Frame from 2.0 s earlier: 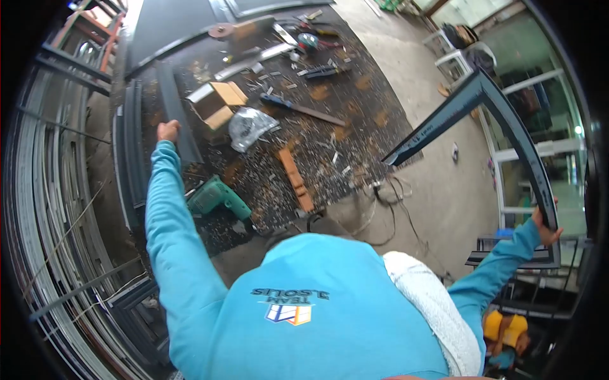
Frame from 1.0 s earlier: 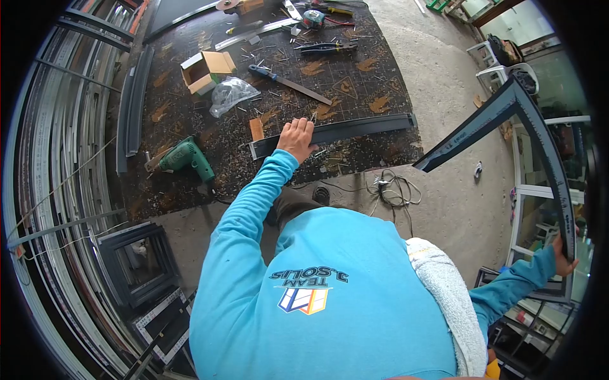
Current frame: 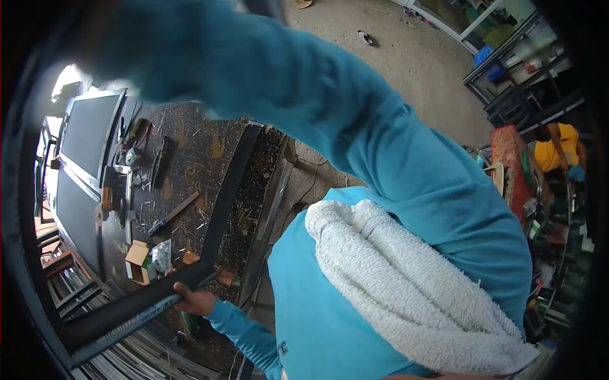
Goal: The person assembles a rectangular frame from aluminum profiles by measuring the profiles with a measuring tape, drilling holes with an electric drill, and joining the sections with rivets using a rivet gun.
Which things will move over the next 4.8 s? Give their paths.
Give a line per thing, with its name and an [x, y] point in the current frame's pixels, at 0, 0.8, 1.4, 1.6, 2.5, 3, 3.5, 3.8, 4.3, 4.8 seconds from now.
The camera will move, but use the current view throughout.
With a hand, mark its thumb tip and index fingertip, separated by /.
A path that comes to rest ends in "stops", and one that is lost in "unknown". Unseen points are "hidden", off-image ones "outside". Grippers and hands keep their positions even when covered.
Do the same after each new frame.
dark three-sided aluminum frame: [24, 218] hidden [66, 210] [77, 196] [83, 204] [94, 294] [94, 310] [91, 272] [52, 229] [53, 187]
straight dark aluminum profile: [226, 193] [226, 193] [226, 193] [226, 193] [226, 193] [226, 193] [226, 193] [226, 193] [224, 201] [222, 206]
left hand: [173, 285]/[162, 280] [248, 169]/[197, 164] [194, 302]/[166, 302] [193, 300]/[176, 298] [190, 289]/[179, 286] [189, 284]/[177, 283] [186, 282]/[176, 282] [192, 282]/[181, 281] [197, 291]/[186, 283] [198, 285]/[185, 278]

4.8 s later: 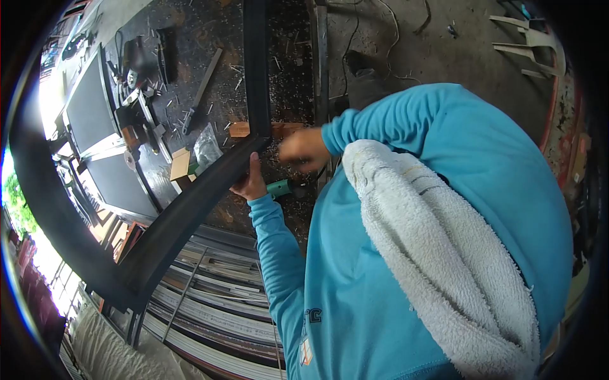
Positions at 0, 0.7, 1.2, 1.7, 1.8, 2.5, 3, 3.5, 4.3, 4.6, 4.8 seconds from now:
dark three-sided aluminum frame: [30, 157] [40, 198] [145, 107] [167, 43] [176, 46] [180, 94] [180, 95] [180, 93] [150, 134] [125, 162] [114, 165]
straight dark aluminum profile: [255, 57] [257, 60] [273, 37] [267, 39] [271, 34] [268, 28] [267, 19] [272, 52] [270, 68] [263, 39] [260, 32]
green electric drill: [276, 189] [300, 182] [322, 175] [359, 54] [356, 33] [247, 65] [236, 60] [221, 56] [204, 52] stops
metal file with blue handle: [202, 90] [202, 90] [202, 90] hidden hidden hidden hidden hidden [165, 114] [242, 98] [258, 139]
left hand: [253, 154]/[233, 154] [266, 146]/[252, 143] [269, 147]/[256, 138] [267, 138]/[252, 138] [271, 137]/[257, 137] [271, 137]/[255, 139] [269, 137]/[257, 140] [273, 139]/[260, 139] [271, 137]/[259, 140] [268, 136]/[257, 139] [267, 136]/[253, 140]
right hand: [304, 173]/[280, 166] [281, 213]/[265, 204] [328, 181]/[305, 171] [393, 77]/[330, 33] [390, 55]/[315, 24] [245, 59]/[232, 69] [225, 53]/[219, 67] [218, 57]/[189, 47] [204, 94]/[198, 94] [299, 91]/[289, 91] [311, 116]/[299, 113]

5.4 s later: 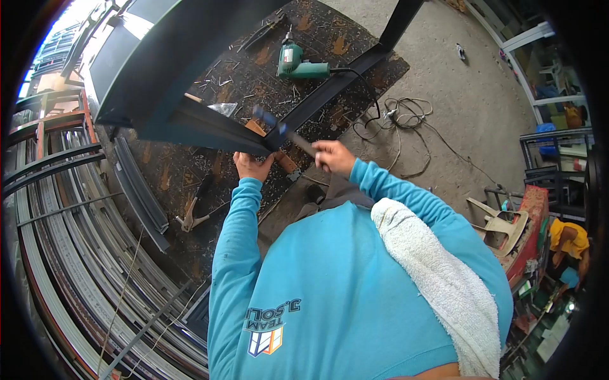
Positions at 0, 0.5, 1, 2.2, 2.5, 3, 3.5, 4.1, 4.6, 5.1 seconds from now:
dark three-sided aluminum frame: [186, 43] [266, 18] outside outside outside [234, 2] outside [253, 23] [272, 22] [276, 32]
straight dark aluminum profile: [325, 93] [314, 89] [333, 78] [342, 71] [343, 71] [340, 74] [341, 69] hidden hidden hidden
green electric drill: [293, 63] [300, 58] [310, 51] [319, 108] [319, 107] [319, 107] [319, 107] [318, 106] [364, 115] hidden
metal file with blue handle: [287, 133] [262, 108] [240, 88] stops
right hand: [317, 153]/[307, 145] [284, 77]/[284, 53] [301, 54]/[299, 37] [333, 113]/[319, 115] [335, 111]/[320, 115] [338, 111]/[322, 115] [337, 112]/[321, 115] [333, 110]/[314, 108] [320, 110]/[313, 116] [320, 112]/[313, 116]

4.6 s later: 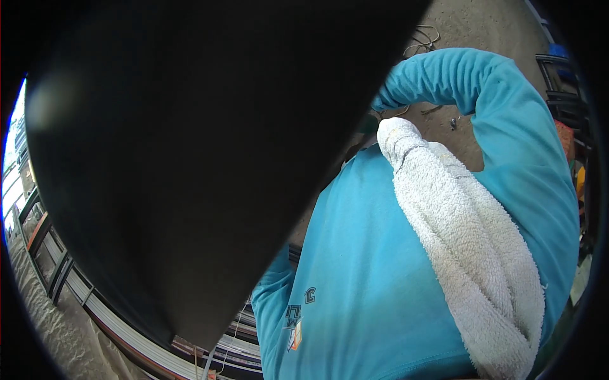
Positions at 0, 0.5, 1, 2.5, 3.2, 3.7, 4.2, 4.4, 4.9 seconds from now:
dark three-sided aluminum frame: [200, 138] [215, 145] [229, 134] [229, 270] [198, 324] stops
green electric drill: [369, 123] hidden hidden [266, 47] [265, 60] stops
hand rivet gun: hidden hidden hidden hidden [237, 225] [237, 227] [257, 247] [271, 248] [335, 214]
small metal rivet: hidden hidden hidden hidden hidden hidden [203, 281] [240, 283] [309, 256]
left hand: [287, 172]/[274, 165] [286, 172]/[272, 166] [285, 173]/[276, 169] [289, 183]/[269, 171] [220, 149]/[221, 144] [204, 165]/[200, 161] [200, 282]/[198, 281] [235, 287]/[230, 285] [307, 257]/[300, 255]
right hand: [316, 138]/[311, 137] [317, 140]/[312, 136] [319, 142]/[309, 137] [286, 62]/[260, 37] [314, 237]/[319, 233] [256, 236]/[247, 231] [261, 263]/[256, 256] [274, 265]/[268, 260] [345, 231]/[332, 227]

